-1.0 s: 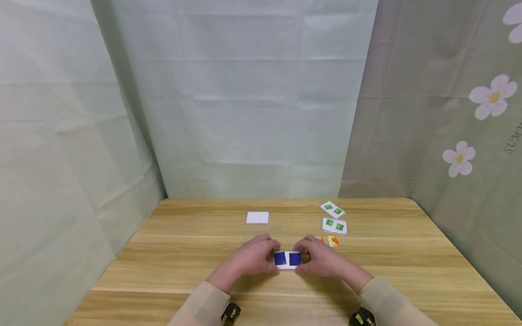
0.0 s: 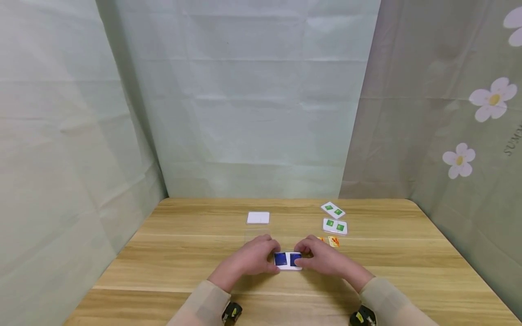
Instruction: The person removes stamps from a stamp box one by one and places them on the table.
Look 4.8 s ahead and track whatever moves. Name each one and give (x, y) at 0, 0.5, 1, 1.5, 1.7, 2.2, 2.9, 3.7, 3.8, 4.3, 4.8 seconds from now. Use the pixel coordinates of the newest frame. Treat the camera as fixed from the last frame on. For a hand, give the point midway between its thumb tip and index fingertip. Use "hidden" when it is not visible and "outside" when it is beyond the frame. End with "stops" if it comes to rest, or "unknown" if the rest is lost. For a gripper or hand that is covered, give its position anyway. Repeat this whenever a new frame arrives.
dark blue stamp: (295, 259) (296, 259) (296, 258) (297, 256) (298, 255) (300, 251) (328, 243) (355, 239) stops
right hand: (286, 260) (287, 259) (287, 258) (288, 256) (288, 255) (292, 248) (321, 240) (345, 236) stops

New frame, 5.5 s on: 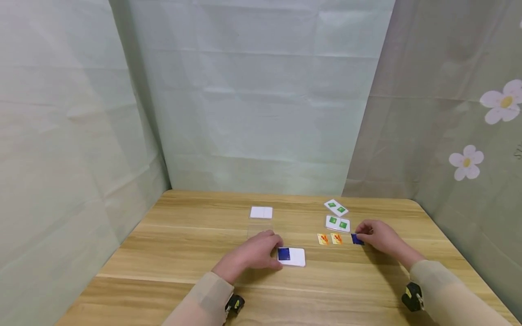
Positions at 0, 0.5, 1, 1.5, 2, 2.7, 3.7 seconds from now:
right hand: (349, 235) (342, 228) (313, 236) (290, 243) (280, 250) (278, 254) (281, 251)

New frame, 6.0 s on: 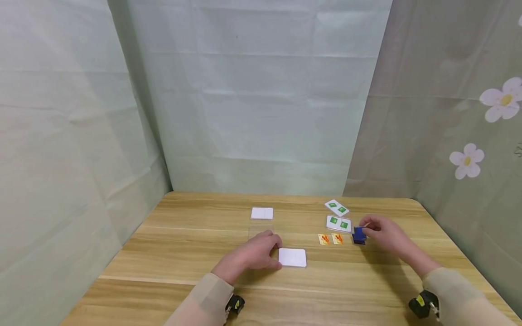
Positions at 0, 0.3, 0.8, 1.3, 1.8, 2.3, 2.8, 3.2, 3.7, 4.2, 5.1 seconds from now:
dark blue stamp: (360, 233) (368, 234) (374, 236) stops
right hand: (354, 229) (361, 229) (368, 231) (368, 234) (367, 235) (368, 235) (364, 230) (346, 230) (319, 241) (301, 251) (293, 261)

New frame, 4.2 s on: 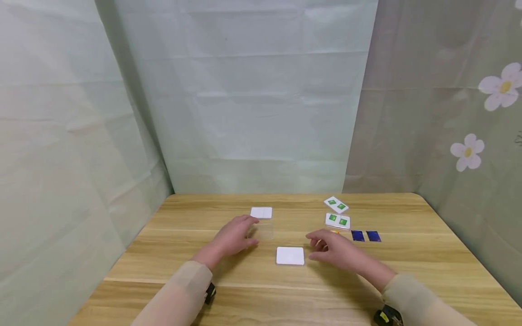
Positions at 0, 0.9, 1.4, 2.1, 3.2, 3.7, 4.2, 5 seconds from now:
clear plastic lid: (260, 231) (260, 231) (260, 231) (266, 233) (288, 251) (290, 254) stops
left hand: (250, 232) (248, 232) (248, 231) (255, 233) (276, 253) (278, 256) stops
right hand: (299, 249) (291, 259) stops

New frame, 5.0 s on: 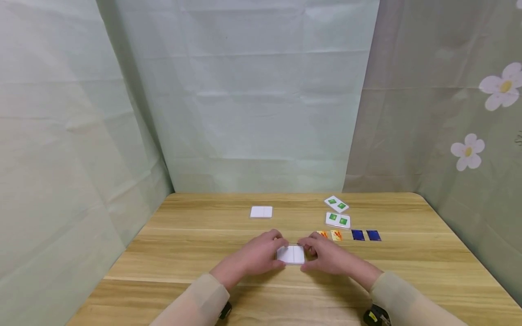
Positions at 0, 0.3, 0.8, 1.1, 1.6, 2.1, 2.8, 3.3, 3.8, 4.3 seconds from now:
white stamp box base: (290, 255) (290, 255) (290, 255) (290, 255) (289, 252) (290, 239) (291, 226) (290, 217) (291, 212) (291, 212)
clear plastic lid: (290, 254) (290, 254) (290, 254) (290, 254) (289, 251) (290, 238) (291, 225) (290, 216) (291, 211) (291, 211)
left hand: (277, 257) (275, 259) (275, 269) (274, 273) (273, 271) (275, 257) (277, 241) (277, 231) (278, 223) (280, 222)
right hand: (290, 257) (292, 259) (294, 272) (294, 275) (292, 272) (292, 258) (291, 239) (291, 231) (290, 224) (293, 222)

